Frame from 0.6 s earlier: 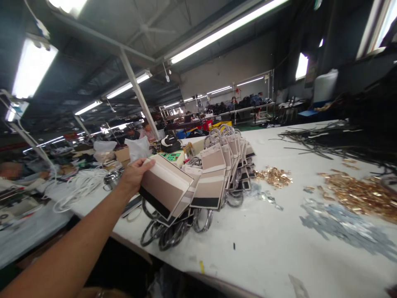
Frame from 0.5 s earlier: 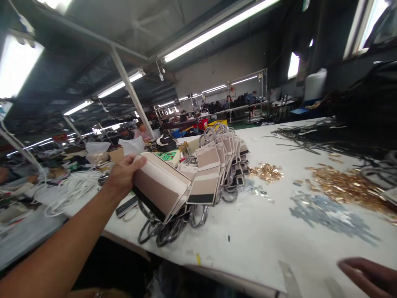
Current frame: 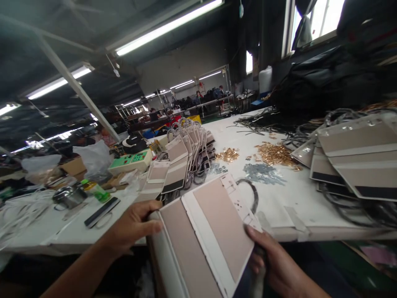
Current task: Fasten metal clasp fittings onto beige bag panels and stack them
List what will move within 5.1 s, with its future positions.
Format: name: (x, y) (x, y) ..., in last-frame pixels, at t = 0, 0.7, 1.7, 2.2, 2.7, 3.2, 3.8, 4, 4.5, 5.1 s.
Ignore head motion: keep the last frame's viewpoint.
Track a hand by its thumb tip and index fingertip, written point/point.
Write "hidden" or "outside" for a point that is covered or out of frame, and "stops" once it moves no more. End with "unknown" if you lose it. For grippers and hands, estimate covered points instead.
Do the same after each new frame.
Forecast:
beige bag panel with handles: (205, 244) (240, 264) (233, 266) (227, 258) (230, 259) (233, 259) (234, 255) (231, 257) (230, 257) (227, 254)
left hand: (163, 224)/(161, 221) (232, 216)/(239, 228) (242, 220)/(240, 209) (248, 212)/(248, 203) (255, 242)/(246, 217) (241, 228)/(237, 216) (239, 215)/(241, 214) (252, 227)/(246, 212) stops
right hand: (248, 226)/(246, 245) (274, 280)/(270, 285) (271, 289)/(267, 280) (273, 252)/(272, 266) (292, 262)/(289, 250) (254, 217)/(247, 211) (254, 214)/(249, 208) (254, 215)/(249, 208) (254, 216)/(251, 213) (252, 213)/(247, 210)

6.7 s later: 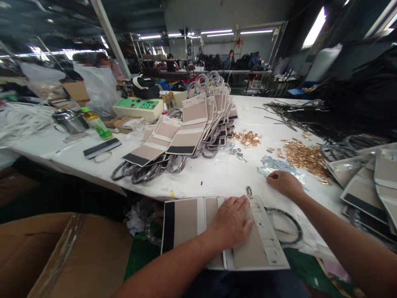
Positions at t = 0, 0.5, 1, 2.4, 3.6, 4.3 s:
metal hand tool with dark handle: hidden hidden hidden (282, 212) (276, 228) (273, 233)
small silver backing plate: hidden hidden hidden (264, 211) (262, 226) (259, 229)
left hand: (254, 221)/(250, 200) (252, 218)/(250, 199) (252, 205)/(254, 204) (254, 205)/(256, 203) stops
right hand: (270, 178)/(269, 180) (256, 203)/(254, 205) (256, 201)/(254, 204) (268, 213)/(261, 205) (264, 229)/(259, 223) (261, 234)/(261, 225)

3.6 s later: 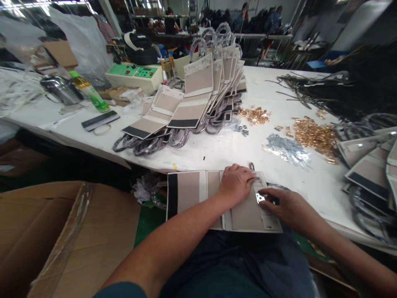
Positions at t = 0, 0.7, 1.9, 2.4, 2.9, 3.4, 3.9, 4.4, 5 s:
metal hand tool with dark handle: (273, 199) (270, 204) (272, 199) (276, 195) (270, 198) (270, 197) (290, 188) (280, 172) (274, 168)
right hand: (262, 200)/(257, 195) (258, 205)/(259, 197) (264, 199)/(257, 194) (267, 194)/(261, 189) (263, 197)/(256, 193) (264, 197)/(256, 196) (273, 187)/(271, 185) (293, 148)/(289, 153) (278, 150)/(281, 169)

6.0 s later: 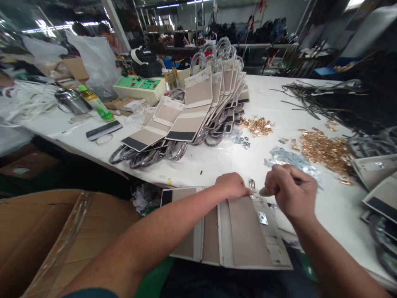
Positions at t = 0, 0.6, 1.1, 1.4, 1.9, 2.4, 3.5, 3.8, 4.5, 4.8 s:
metal hand tool with dark handle: (276, 187) (266, 183) (266, 186) (265, 188) (280, 187) (278, 206) (279, 215) (278, 215) (281, 219) (277, 219)
left hand: (257, 194)/(243, 194) (255, 194)/(243, 196) (255, 194)/(245, 194) (252, 192)/(244, 195) (253, 192)/(245, 193) (258, 211)/(256, 200) (264, 278)/(266, 225) (264, 278)/(265, 226) (262, 277)/(261, 227) (261, 276)/(261, 229)
right hand: (275, 166)/(282, 189) (251, 173)/(259, 193) unknown

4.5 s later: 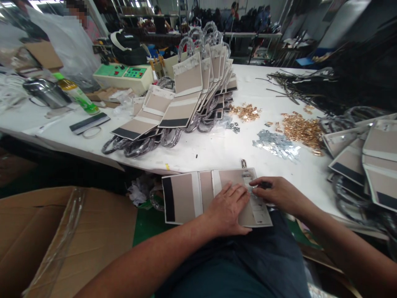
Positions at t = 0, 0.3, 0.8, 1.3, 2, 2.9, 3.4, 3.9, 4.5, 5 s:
metal hand tool with dark handle: (265, 185) (262, 186) (263, 185) (261, 187) (263, 187) (274, 180) (270, 179) (260, 182) (251, 187) (261, 188)
left hand: (252, 232)/(250, 194) (251, 231)/(249, 196) (252, 231)/(251, 195) (252, 231)/(254, 197) (253, 230)/(255, 199) (254, 229)/(256, 198) (255, 228)/(255, 198) (253, 230)/(255, 199) (253, 231)/(252, 202) (254, 232)/(253, 202)
right hand: (254, 190)/(250, 188) (252, 189)/(252, 192) (251, 189)/(252, 193) (252, 190)/(253, 193) (255, 190)/(254, 193) (283, 153)/(286, 159) (282, 156)/(283, 163) (250, 166)/(252, 179) (237, 167)/(247, 182) (262, 165)/(269, 183)

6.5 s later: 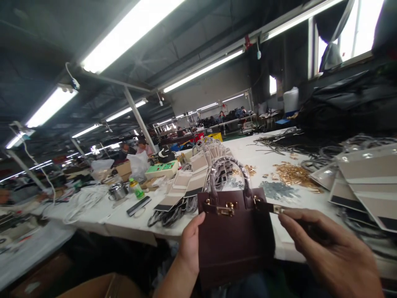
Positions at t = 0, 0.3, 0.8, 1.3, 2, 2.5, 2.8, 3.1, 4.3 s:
beige bag panel with handles: (236, 236) (232, 230) (250, 226) (270, 239) (305, 266) (297, 252) (302, 255) (304, 257) (305, 255)
metal hand tool with dark handle: (313, 232) (298, 248) (275, 225) (275, 222) (275, 220) (276, 217) (277, 230) (267, 220) (252, 221)
small silver backing plate: hidden hidden hidden hidden (263, 229) (265, 218) (266, 223) (266, 222) hidden
small silver backing plate: hidden hidden hidden (249, 232) (262, 251) (265, 240) (265, 243) (266, 240) hidden
left hand: (205, 214)/(223, 214) (207, 217)/(222, 208) (233, 235)/(247, 207) (233, 227)/(241, 204) (258, 245)/(264, 249) (263, 237)/(264, 243) (264, 239)/(265, 246) (265, 239)/(265, 244) (265, 242)/(263, 246)
right hand: (283, 219)/(283, 219) (272, 238)/(263, 221) (251, 223)/(254, 192) unknown

